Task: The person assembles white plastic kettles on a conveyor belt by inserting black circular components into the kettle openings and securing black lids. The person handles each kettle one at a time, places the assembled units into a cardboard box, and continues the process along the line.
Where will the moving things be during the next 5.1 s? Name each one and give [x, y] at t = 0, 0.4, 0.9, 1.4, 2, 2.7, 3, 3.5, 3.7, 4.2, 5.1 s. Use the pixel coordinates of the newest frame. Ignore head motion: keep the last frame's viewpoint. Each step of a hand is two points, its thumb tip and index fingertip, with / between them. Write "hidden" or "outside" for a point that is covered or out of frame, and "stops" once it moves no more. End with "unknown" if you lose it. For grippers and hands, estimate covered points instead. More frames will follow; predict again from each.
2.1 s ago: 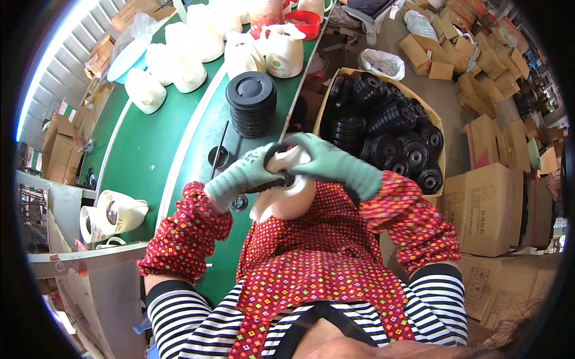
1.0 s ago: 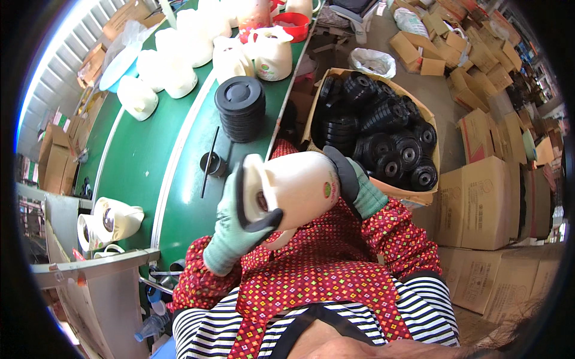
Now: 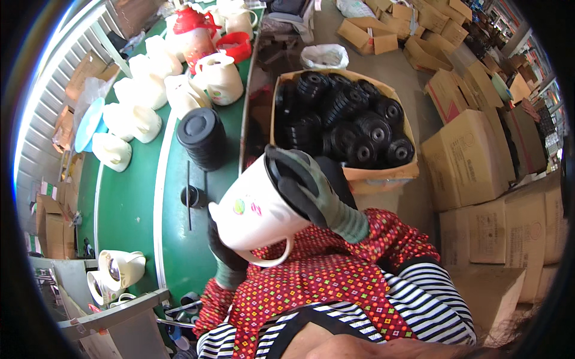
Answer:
white plastic kettle: [259, 208] [292, 198] [309, 200] [301, 198] [248, 225] [252, 211] [253, 213] [266, 211] [285, 193] [293, 210] [301, 179]
black round kettle base: [286, 182] hidden hidden hidden [292, 209] hidden hidden hidden hidden [284, 182] [291, 183]
metal socket wrench with rod handle: [191, 196] [191, 196] [191, 196] [191, 196] [191, 196] [191, 196] [191, 196] [191, 196] [191, 196] [190, 208] [242, 185]
left hand: [210, 225]/[216, 204] [240, 220]/[237, 197] [273, 215]/[250, 197] [271, 224]/[238, 181] [196, 230]/[223, 206] [277, 235]/[228, 180] [255, 231]/[231, 188] [261, 220]/[247, 190] [295, 243]/[290, 210] [193, 219]/[184, 205] [288, 135]/[292, 115]
right hand: [289, 183]/[278, 156] [323, 174]/[312, 155] [333, 186]/[323, 169] [345, 177]/[335, 158] [297, 255]/[274, 182] [293, 197]/[284, 167] [266, 216]/[258, 173] [283, 164]/[272, 162] [298, 144]/[288, 154] [296, 174]/[297, 173] [278, 153]/[273, 153]

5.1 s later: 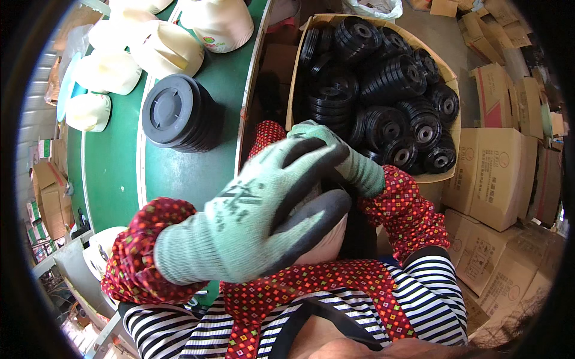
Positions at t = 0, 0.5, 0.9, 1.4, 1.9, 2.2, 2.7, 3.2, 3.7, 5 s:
white plastic kettle: [319, 235] [313, 241] [299, 236] [301, 243] [230, 220] [127, 227] [106, 123] [105, 117] stops
black round kettle base: [304, 213] [310, 221] [292, 211] [301, 207] hidden hidden hidden hidden hidden hidden
black round kettle base: [170, 109] [170, 109] [170, 109] [170, 109] [170, 109] [170, 109] [170, 109] [170, 109] [170, 109] [177, 98]
metal socket wrench with rod handle: [237, 191] [308, 191] [300, 179] [206, 182] [194, 206] stops
left hand: [317, 201]/[333, 143] [287, 171]/[279, 140] [287, 139]/[291, 131] [201, 192]/[197, 195] [218, 278]/[192, 249] [132, 238]/[134, 225] [103, 121]/[107, 126] [125, 239]/[106, 248] [139, 250]/[125, 253] unknown
right hand: [293, 164]/[286, 153] [313, 175]/[305, 153] [313, 220]/[319, 164] [317, 230]/[328, 201] [285, 151]/[250, 154] [237, 166]/[230, 163] [241, 207]/[232, 197] [240, 202]/[233, 194] [161, 243]/[167, 186] [167, 131]/[160, 88]

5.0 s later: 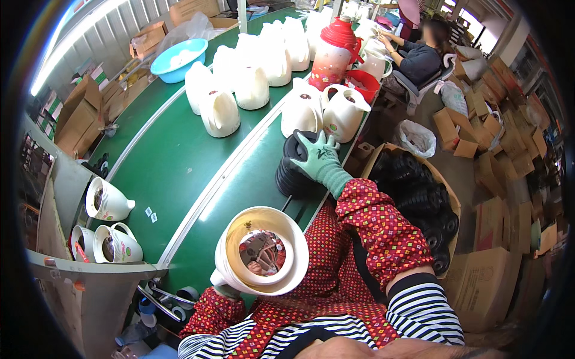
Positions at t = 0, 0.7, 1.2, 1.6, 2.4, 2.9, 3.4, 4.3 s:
white plastic kettle: hidden [314, 269] [343, 275] [353, 267] [325, 281] [312, 314] [317, 304] [341, 288]
black round kettle base: [304, 148] [365, 267] [390, 269] [404, 265] [368, 275] [360, 316] [369, 295] [384, 283]
right hand: [288, 164]/[299, 133] [355, 296]/[371, 239] [394, 283]/[400, 239] [405, 275]/[409, 233] [361, 270]/[365, 247] [354, 312]/[356, 283] [362, 310]/[375, 264] [384, 266]/[365, 254]

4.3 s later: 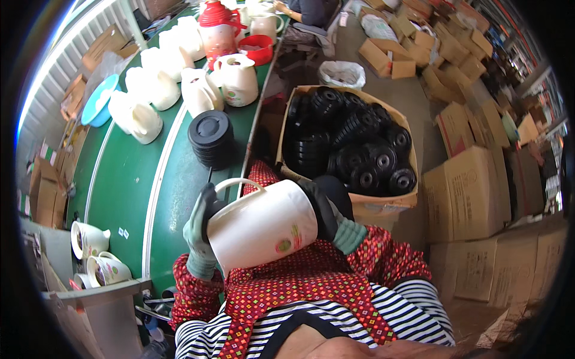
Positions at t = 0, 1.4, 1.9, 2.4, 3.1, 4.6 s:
white plastic kettle: [263, 224] [247, 230] [265, 218] [254, 222] [256, 216] [290, 190]
black round kettle base: [314, 206] [296, 217] [319, 212] hidden hidden [288, 174]
metal socket wrench with rod handle: [210, 177] [210, 177] [210, 177] [210, 177] [210, 177] [278, 155]
left hand: [228, 215]/[214, 193] [241, 225]/[245, 202] [235, 211]/[227, 185] [245, 255]/[245, 202] [263, 251]/[260, 216] [248, 177]/[251, 155]
right hand: [300, 189]/[283, 185] [295, 262]/[277, 198] [296, 202]/[286, 184] [285, 248]/[259, 211] [282, 241]/[264, 207] [277, 148]/[270, 132]

